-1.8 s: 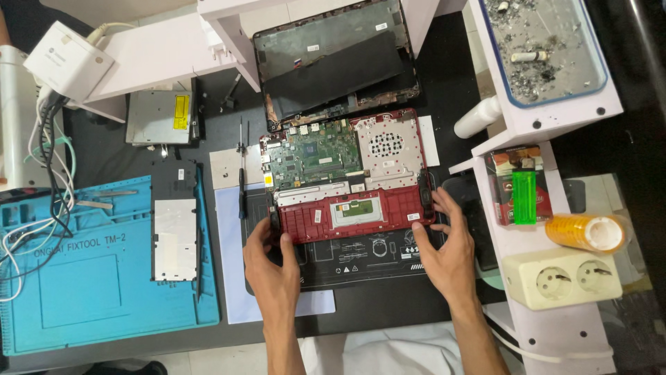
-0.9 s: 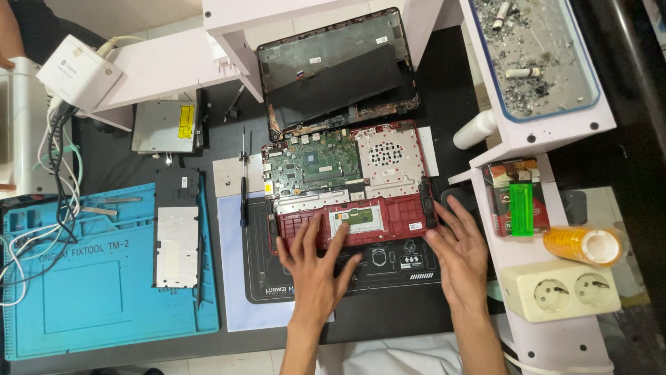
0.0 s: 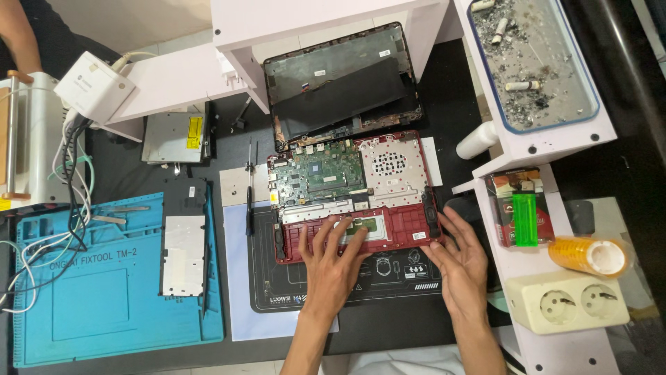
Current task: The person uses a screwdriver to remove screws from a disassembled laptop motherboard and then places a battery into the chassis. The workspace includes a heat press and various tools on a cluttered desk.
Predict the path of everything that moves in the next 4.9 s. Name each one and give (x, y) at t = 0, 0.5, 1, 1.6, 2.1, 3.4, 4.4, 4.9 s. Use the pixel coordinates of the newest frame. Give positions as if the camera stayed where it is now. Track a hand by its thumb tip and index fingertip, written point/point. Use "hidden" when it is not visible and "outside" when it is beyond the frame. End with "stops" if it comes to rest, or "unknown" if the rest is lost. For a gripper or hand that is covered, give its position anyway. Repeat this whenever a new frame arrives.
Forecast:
flat black laptop battery: (339, 98) (339, 98) (339, 98) (339, 98) (339, 98) (334, 97) (340, 204) (347, 226)
left hand: (368, 254)/(365, 229) (315, 247)/(289, 225) (289, 245)/(282, 227) (282, 244)/(280, 231) (282, 243)/(276, 230) (272, 119)/(267, 105) (276, 218)/(263, 200) (287, 223)/(277, 207)
right hand: (433, 245)/(446, 210) (421, 244)/(439, 214) (419, 245)/(436, 215) (423, 237)/(430, 221) (420, 232)/(430, 213) (421, 65)/(409, 77) (408, 190)/(412, 182) (418, 203)/(417, 196)

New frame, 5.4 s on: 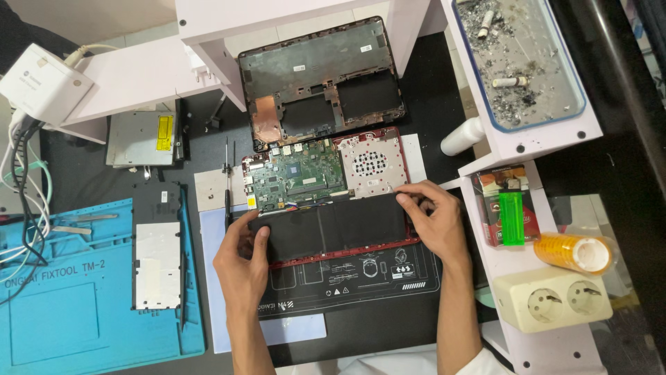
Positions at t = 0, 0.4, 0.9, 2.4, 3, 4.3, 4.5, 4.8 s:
black-handled precision screwdriver: (228, 195) (228, 195) (228, 195) (228, 195) (228, 195) (224, 198) (253, 200) (285, 181)
left hand: (267, 230)/(256, 213) (269, 229)/(256, 212) (269, 226)/(256, 211) (272, 226)/(259, 210) (266, 232)/(248, 220) (224, 230)/(221, 229) (240, 229)/(242, 224) (249, 200)/(252, 197)
right hand: (400, 198)/(398, 191) (399, 198)/(398, 189) (403, 195)/(401, 188) (398, 204)/(399, 189) (395, 203)/(390, 189) (318, 235)/(317, 222) (319, 214)/(318, 192) (332, 170)/(330, 156)

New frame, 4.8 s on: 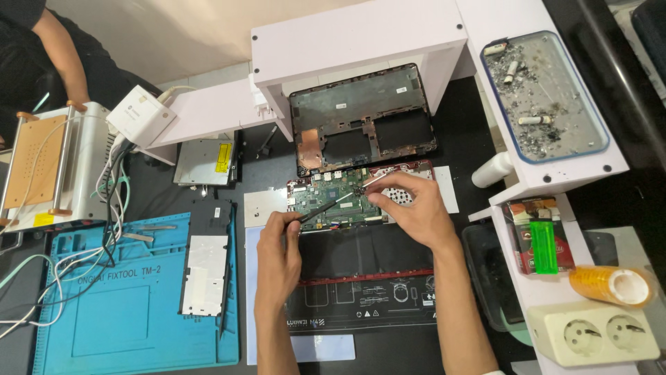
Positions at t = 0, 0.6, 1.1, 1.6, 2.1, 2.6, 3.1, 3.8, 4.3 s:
black-handled precision screwdriver: (328, 205) (328, 179) (329, 186) (329, 187) (330, 189) (324, 187) (322, 187) stops
left hand: (295, 220)/(298, 217) (297, 174)/(300, 186) (289, 177)/(298, 193) (285, 177)/(296, 201) (298, 187)/(296, 205) (292, 183)/(293, 199) (295, 185)/(290, 192) (287, 188)/(287, 194) (288, 187)/(287, 195)
right hand: (372, 198)/(370, 185) (389, 175)/(391, 162) (386, 184)/(384, 168) (382, 184)/(382, 166) (377, 187)/(379, 169) (370, 185)/(373, 167) (368, 183)/(369, 167) stops

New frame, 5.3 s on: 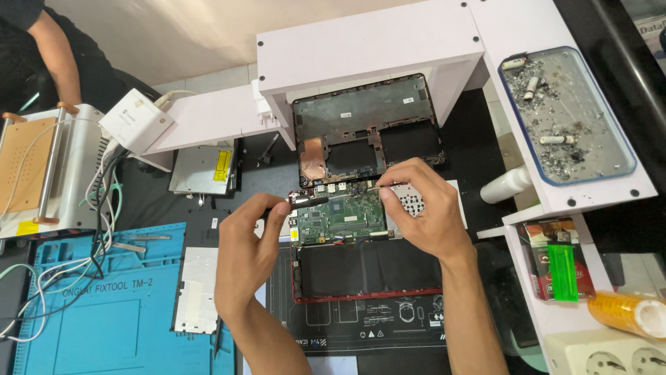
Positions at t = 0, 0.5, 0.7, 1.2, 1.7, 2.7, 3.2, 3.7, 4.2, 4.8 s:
black-handled precision screwdriver: (315, 201) (274, 209) (276, 207) (283, 207) (288, 209) (262, 257) (269, 254) (285, 250) (294, 246) (296, 246)
left hand: (283, 202)/(284, 206) (243, 209)/(244, 204) (247, 205)/(246, 202) (251, 206)/(252, 203) (267, 214)/(261, 204) (255, 253)/(245, 259) (262, 248)/(251, 260) (287, 257)/(270, 255) (263, 273)/(279, 251) (272, 276)/(283, 254)
right hand: (383, 188)/(385, 183) (379, 190)/(383, 185) (376, 195)/(381, 188) (373, 198)/(380, 190) (371, 200)/(376, 191) (313, 274)/(306, 251) stops

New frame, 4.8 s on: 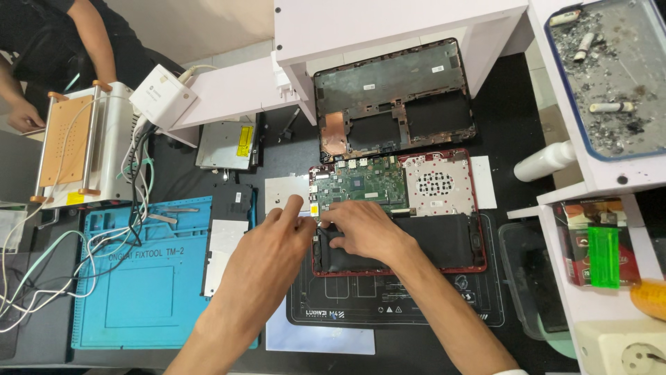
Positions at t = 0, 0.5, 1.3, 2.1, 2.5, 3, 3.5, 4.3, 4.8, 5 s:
black-handled precision screwdriver: (312, 221) (311, 222) (293, 220) (326, 179) (340, 184) (339, 193) stops
left hand: (288, 250)/(299, 229) (283, 249)/(293, 231) (280, 220)/(264, 222) (311, 170)/(307, 187) (323, 176)/(324, 191) (322, 182)/(327, 198) (329, 193)/(325, 198) (330, 195)/(325, 201) stops
right hand: (334, 248)/(327, 225) (334, 249)/(326, 226) (336, 239)/(328, 216) (419, 163)/(416, 152) (402, 175)/(391, 164) (407, 181)/(402, 170) (405, 183)/(405, 167) (402, 186)/(403, 172) (399, 192)/(405, 173) (397, 195)/(400, 174)

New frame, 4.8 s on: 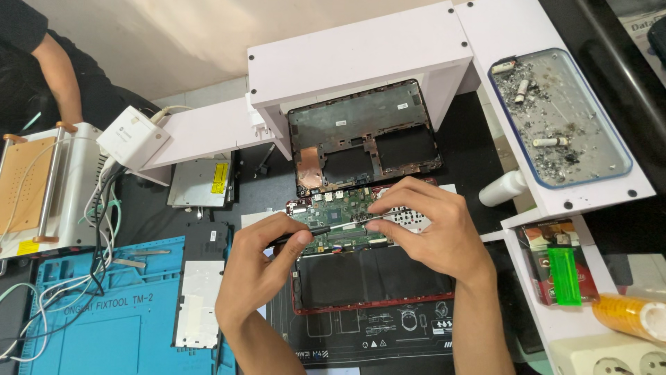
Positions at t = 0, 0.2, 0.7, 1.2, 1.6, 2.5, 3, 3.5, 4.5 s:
black-handled precision screwdriver: (317, 231) (319, 232) (319, 233) (322, 231) (323, 230) (326, 228) (324, 226) (290, 229) (276, 243)
left hand: (309, 232)/(304, 238) (311, 234)/(306, 238) (310, 233)/(306, 234) (312, 232)/(309, 231) (315, 234)/(309, 232) (317, 233)/(312, 227) (316, 232)/(311, 227) (273, 233)/(270, 230) (262, 249)/(257, 237)
right hand: (371, 226)/(375, 208) (369, 228)/(371, 209) (367, 230)/(363, 207) (366, 226)/(365, 208) (365, 222)/(362, 206) (372, 211)/(367, 202) (371, 212)/(372, 203) (389, 198)/(395, 190) (365, 216)/(367, 205)

